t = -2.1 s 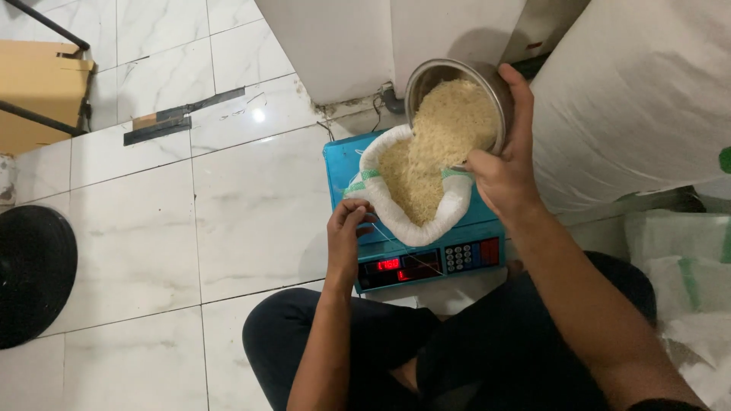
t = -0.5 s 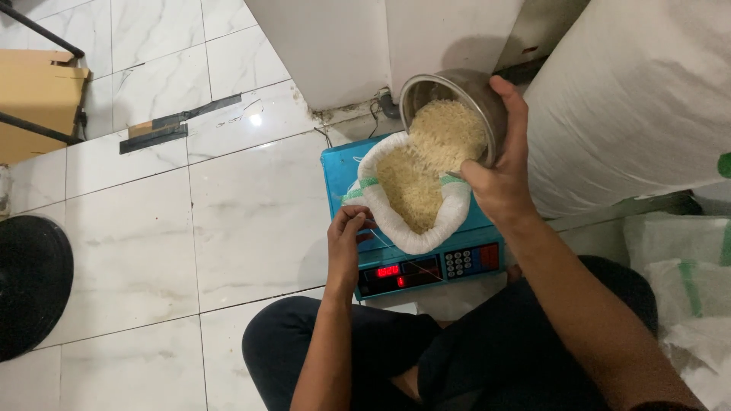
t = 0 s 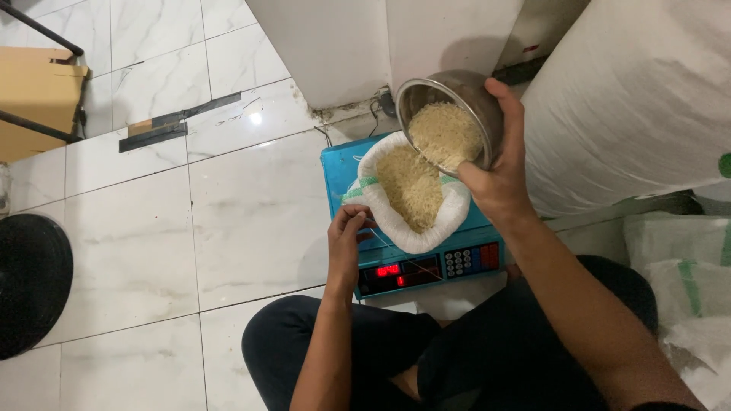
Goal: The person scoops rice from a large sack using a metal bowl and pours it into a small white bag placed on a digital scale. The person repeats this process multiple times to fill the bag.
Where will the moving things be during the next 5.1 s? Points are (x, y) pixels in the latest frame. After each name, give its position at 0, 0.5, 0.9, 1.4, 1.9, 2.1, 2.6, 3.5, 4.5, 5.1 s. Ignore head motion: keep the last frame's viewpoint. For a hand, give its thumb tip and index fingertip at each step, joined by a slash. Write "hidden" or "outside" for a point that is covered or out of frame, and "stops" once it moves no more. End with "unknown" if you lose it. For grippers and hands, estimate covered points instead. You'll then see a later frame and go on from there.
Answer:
metal bowl: (449, 122) (446, 124) (445, 126) (439, 133) outside outside outside (455, 118) (455, 126) (457, 128)
left hand: (362, 215)/(367, 214) (361, 213)/(369, 210) (361, 213)/(369, 210) (362, 211)/(368, 208) (356, 206)/(362, 205) (352, 203)/(357, 203) (349, 196)/(352, 197) (359, 210)/(366, 205) stops
right hand: (462, 160)/(486, 86) (464, 171)/(488, 84) (462, 170)/(485, 87) (438, 151)/(431, 141) outside outside outside (468, 172)/(506, 70) (472, 172)/(498, 86) (473, 176)/(499, 87)

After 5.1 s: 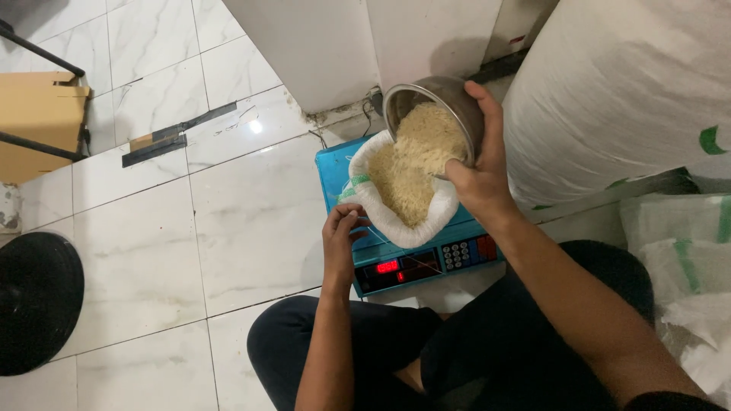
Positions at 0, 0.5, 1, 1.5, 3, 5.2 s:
right hand: (454, 172)/(470, 86) (457, 169)/(476, 81) (458, 169)/(475, 84) (456, 169)/(475, 83) (458, 170)/(475, 83) outside

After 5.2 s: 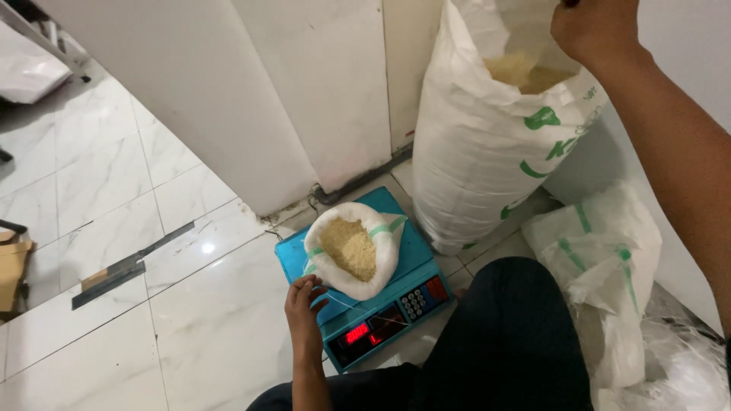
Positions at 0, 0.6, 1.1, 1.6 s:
small white rice bag: (352, 250) (352, 271) (354, 270) (362, 262)
left hand: (308, 282)/(315, 278) (311, 273)/(307, 264) (288, 260)/(282, 247) (278, 248)/(272, 232)
right hand: (558, 29)/(566, 3) (366, 181)/(361, 159) (374, 217)/(375, 199) (391, 197)/(392, 175)

